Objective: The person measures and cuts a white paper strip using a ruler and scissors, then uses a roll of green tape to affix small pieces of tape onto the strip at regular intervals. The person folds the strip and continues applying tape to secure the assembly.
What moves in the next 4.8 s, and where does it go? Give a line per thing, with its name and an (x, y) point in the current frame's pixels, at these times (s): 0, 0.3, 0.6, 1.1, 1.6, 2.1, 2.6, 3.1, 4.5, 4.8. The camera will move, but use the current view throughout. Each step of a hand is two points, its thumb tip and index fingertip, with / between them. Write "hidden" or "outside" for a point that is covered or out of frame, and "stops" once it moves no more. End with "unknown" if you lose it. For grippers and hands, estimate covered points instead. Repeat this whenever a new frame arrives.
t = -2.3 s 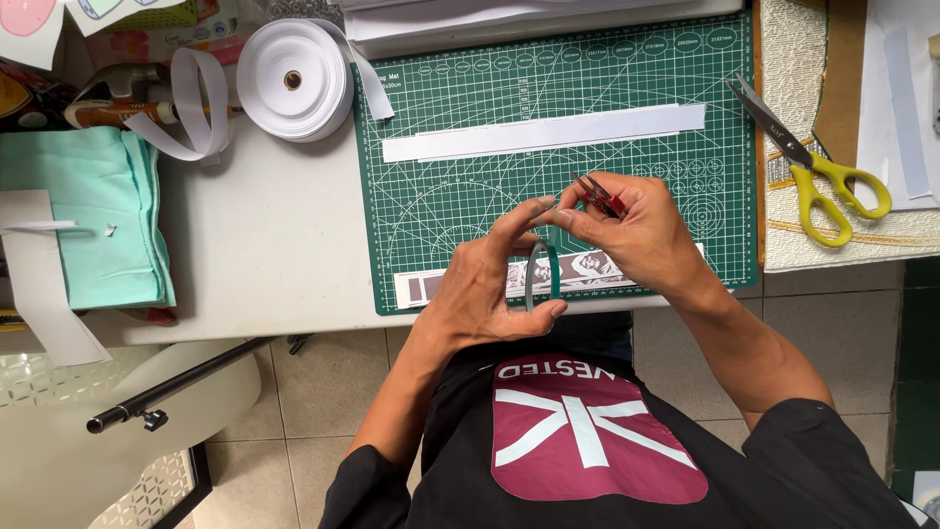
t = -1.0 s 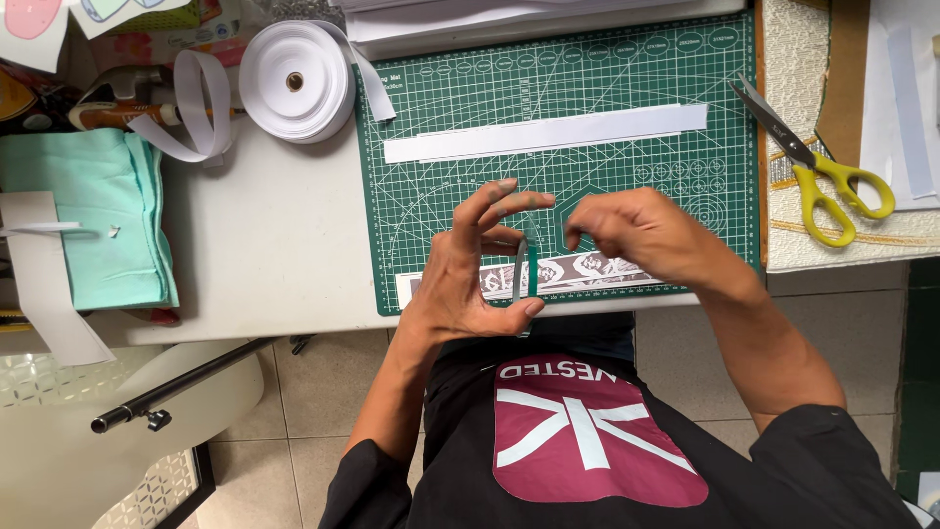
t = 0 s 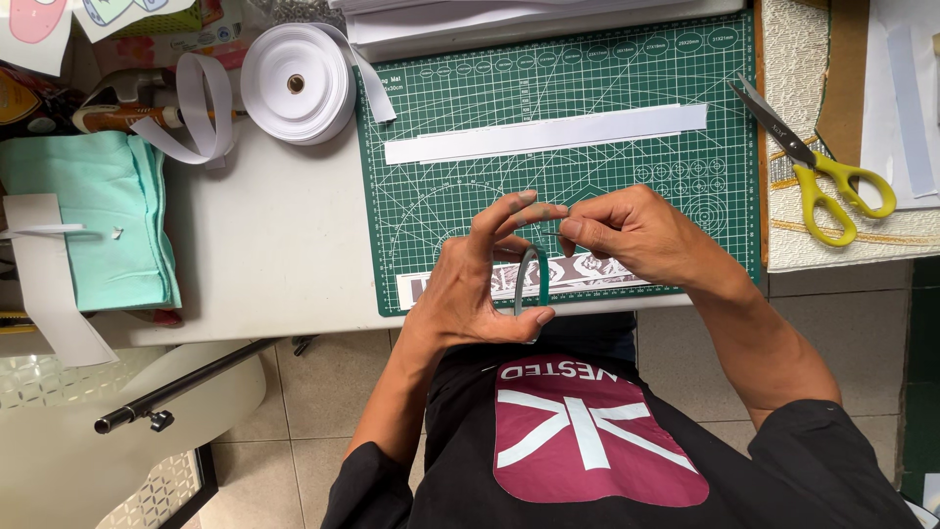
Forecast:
green tape roll: (532, 281) (530, 270) (533, 267) (541, 260) (537, 260) (536, 265) (535, 272) (527, 268) (524, 260) (521, 237)
red and black thread snips: hidden hidden (595, 208) (600, 202) (600, 193) (599, 193) (594, 197) hidden (605, 211) (590, 234)
left hand: (548, 312)/(527, 191) (552, 305)/(506, 182) (559, 303)/(513, 192) (563, 303)/(514, 195) (558, 295)/(510, 195) (554, 295)/(510, 194) (547, 304)/(502, 198) (536, 302)/(487, 189) (548, 296)/(490, 200) (544, 270)/(473, 187)
right hand: (567, 229)/(569, 255) (603, 205)/(566, 223) (555, 236)/(550, 227) (555, 222)/(557, 223) (556, 213)/(556, 212) (554, 214)/(556, 211) (555, 221)/(550, 205) (565, 238)/(553, 252) (573, 231)/(556, 216) (551, 262)/(542, 250)

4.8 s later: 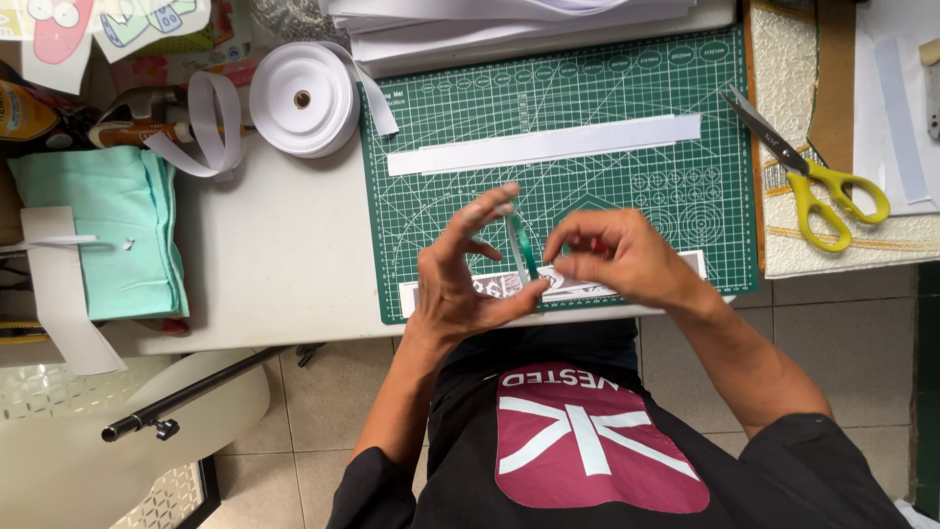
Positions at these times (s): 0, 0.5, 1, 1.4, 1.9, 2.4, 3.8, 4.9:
green tape roll: (523, 247) (613, 219) (855, 95) (840, 107) (858, 89) (784, 71) stops
red and black thread snips: (590, 244) (643, 268) (833, 141) (844, 99) (826, 102) (800, 77) (689, 87) (689, 87)
left hand: (546, 280)/(476, 198) (527, 268)/(455, 167) (449, 220)/(375, 159) (446, 218)/(375, 162) (444, 221)/(371, 170) (441, 221)/(371, 175) (521, 315)/(469, 231) (490, 249)/(450, 187)
right hand: (554, 272)/(545, 259) (595, 282)/(593, 268) (806, 150)/(828, 134) (815, 121)/(843, 87) (817, 121)/(836, 95) (790, 92)/(805, 59) (518, 235)/(512, 225) (494, 154)/(501, 146)

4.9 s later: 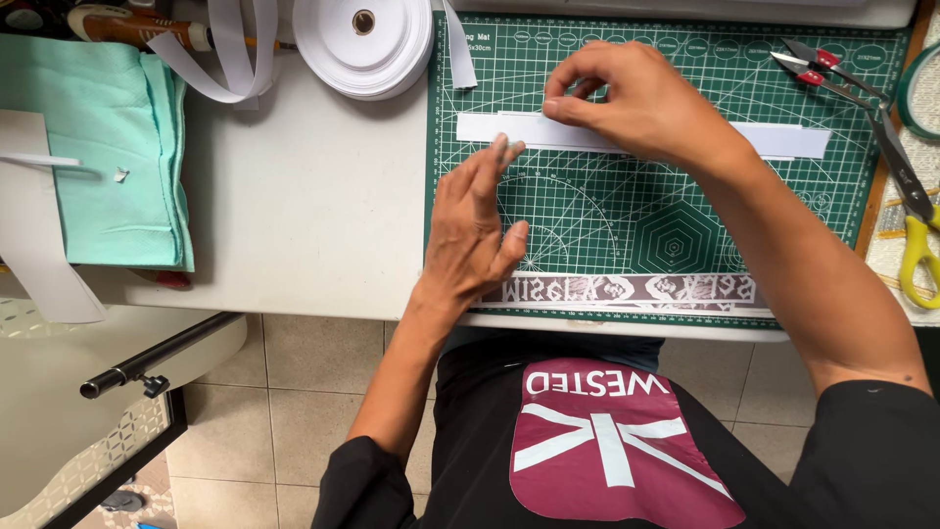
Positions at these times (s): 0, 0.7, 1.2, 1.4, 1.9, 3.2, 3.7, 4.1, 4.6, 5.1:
left hand: (525, 218)/(495, 139) (531, 246)/(502, 171) (507, 252)/(477, 175) (499, 257)/(469, 177) (496, 252)/(461, 173) (499, 245)/(471, 170) (498, 244)/(472, 172) (502, 244)/(476, 172) (512, 237)/(486, 165) (528, 227)/(500, 153)
right hand: (547, 109)/(553, 100) (754, 156)/(818, 89) (755, 201)/(850, 160) (761, 206)/(862, 172) (760, 213)/(848, 172) (765, 208)/(845, 164) (760, 203)/(840, 165) (764, 207)/(844, 165) (787, 208)/(846, 168) (591, 146)/(588, 141)

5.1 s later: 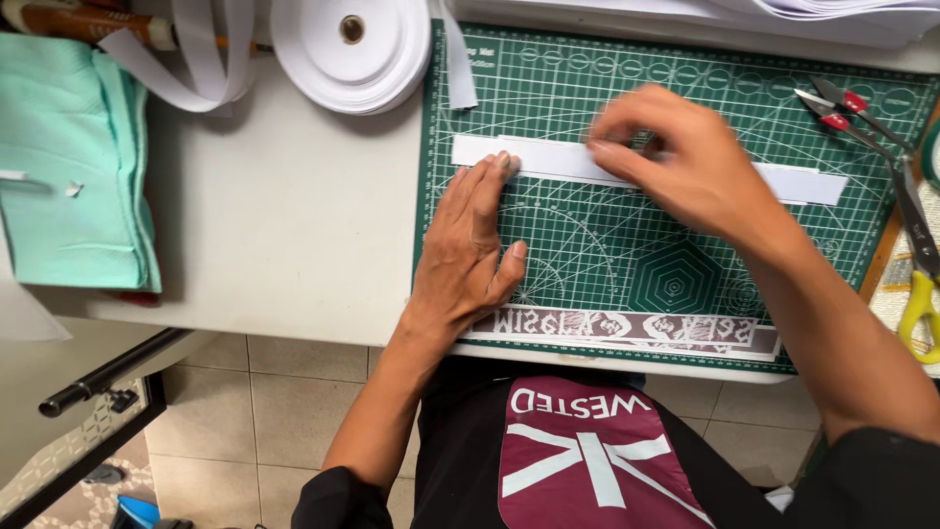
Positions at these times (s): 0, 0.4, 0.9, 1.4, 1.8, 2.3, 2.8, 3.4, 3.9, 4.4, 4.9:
left hand: (526, 238)/(500, 158) (532, 238)/(512, 161) (527, 240)/(506, 163) (527, 239)/(507, 162) (525, 240)/(507, 164) (528, 240)/(509, 165) (526, 239)/(507, 164) (521, 242)/(503, 166) (518, 234)/(499, 156) (515, 228)/(497, 150) (512, 224)/(495, 145)
right hand: (598, 156)/(594, 147) (531, 130)/(538, 132) (522, 130)/(533, 130) (527, 136)/(537, 138) (518, 136)/(528, 129) (521, 143)/(530, 135) (521, 143)/(530, 135) (518, 140)/(535, 108) (516, 129)/(535, 96) (552, 117)/(552, 102) (521, 142)/(525, 116)

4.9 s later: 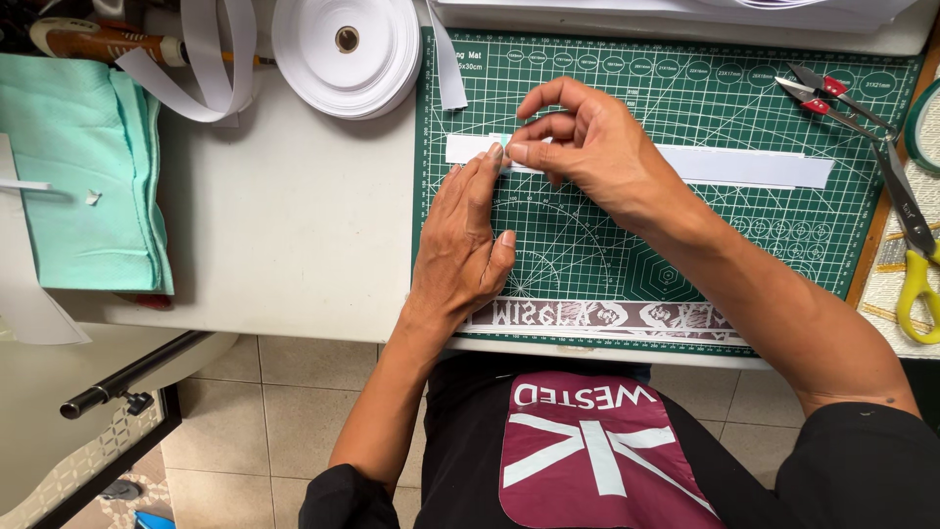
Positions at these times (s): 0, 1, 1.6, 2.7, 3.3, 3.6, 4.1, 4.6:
left hand: (510, 225)/(491, 150) (506, 221)/(492, 155) (506, 223)/(497, 178) (512, 211)/(505, 168) (507, 211)/(502, 161) (514, 212)/(503, 168) (585, 236)/(572, 181) (594, 241)/(576, 183)
right hand: (516, 146)/(519, 121) (526, 191)/(509, 144) (529, 180)/(503, 144) (622, 88)/(608, 41) (591, 102)/(579, 61) (587, 107)/(573, 64) (589, 113)/(575, 67) (572, 111)/(548, 60)

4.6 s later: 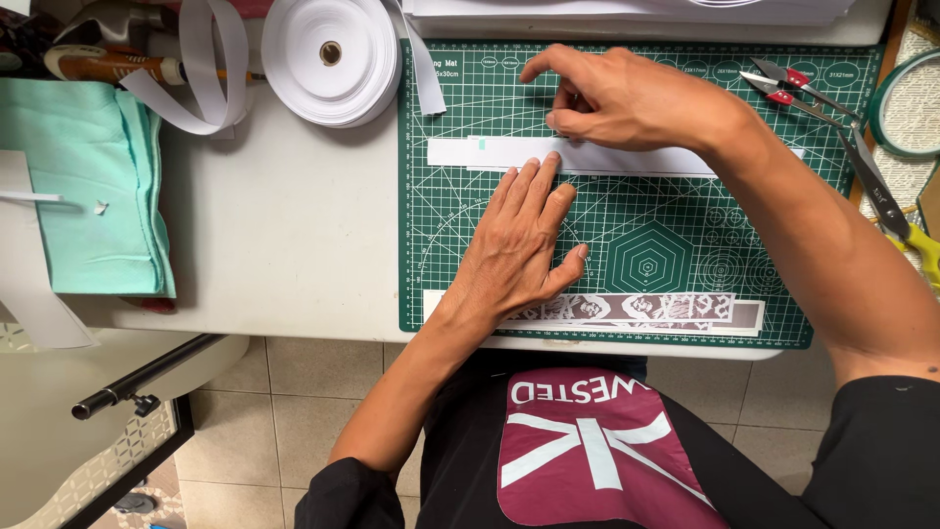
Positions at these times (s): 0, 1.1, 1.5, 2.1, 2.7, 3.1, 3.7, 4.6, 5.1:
right hand: (557, 117)/(533, 70) (543, 106)/(526, 84) (541, 107)/(523, 82) (540, 109)/(522, 84) (553, 131)/(547, 94) (551, 138)/(547, 91) (552, 136)/(548, 82) (553, 134)/(553, 84) (550, 145)/(555, 93)

